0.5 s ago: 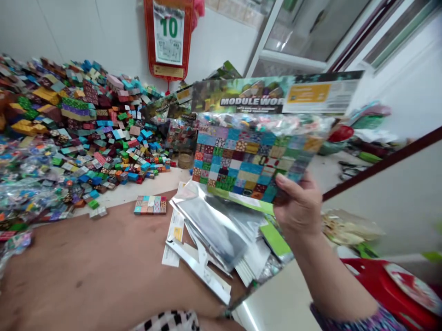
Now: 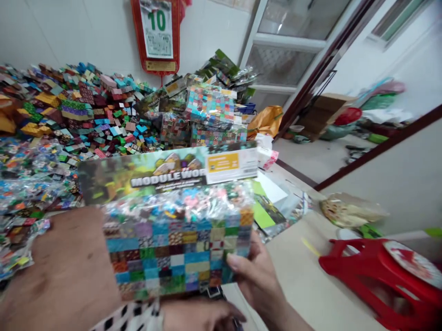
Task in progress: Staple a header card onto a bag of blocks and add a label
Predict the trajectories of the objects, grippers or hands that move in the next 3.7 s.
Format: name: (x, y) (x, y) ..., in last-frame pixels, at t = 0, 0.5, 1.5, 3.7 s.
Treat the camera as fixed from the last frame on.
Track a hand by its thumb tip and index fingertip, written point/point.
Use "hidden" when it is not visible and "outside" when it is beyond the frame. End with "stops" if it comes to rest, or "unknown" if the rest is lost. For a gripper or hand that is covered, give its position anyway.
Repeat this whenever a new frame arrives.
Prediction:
bag of blocks with header card: (176, 230) (119, 283) (132, 303) outside
bag of blocks with header card: (227, 179) (227, 179) (183, 140) outside
right hand: (228, 260)/(228, 224) (184, 304)/(167, 274) (197, 112)/(209, 118) outside

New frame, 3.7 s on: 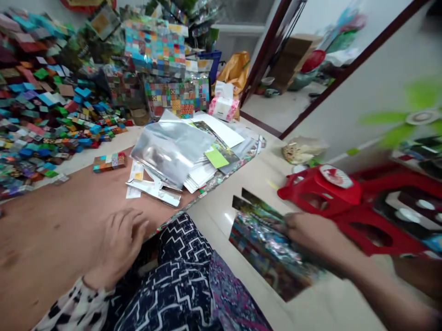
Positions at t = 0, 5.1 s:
right hand: (279, 226)/(289, 234) (158, 91)/(159, 64)

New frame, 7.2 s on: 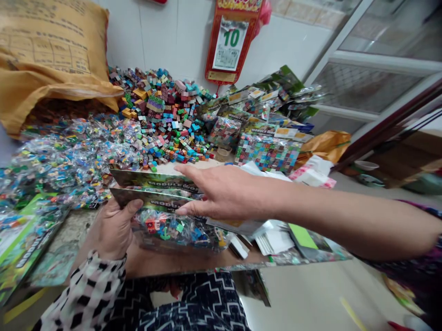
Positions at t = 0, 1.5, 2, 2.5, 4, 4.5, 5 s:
bag of blocks with header card: (176, 225) hidden outside outside hidden hidden (252, 280)
bag of blocks with header card: (169, 185) outside outside outside hidden hidden (260, 282)
right hand: (176, 215)/(174, 180) outside outside outside unknown

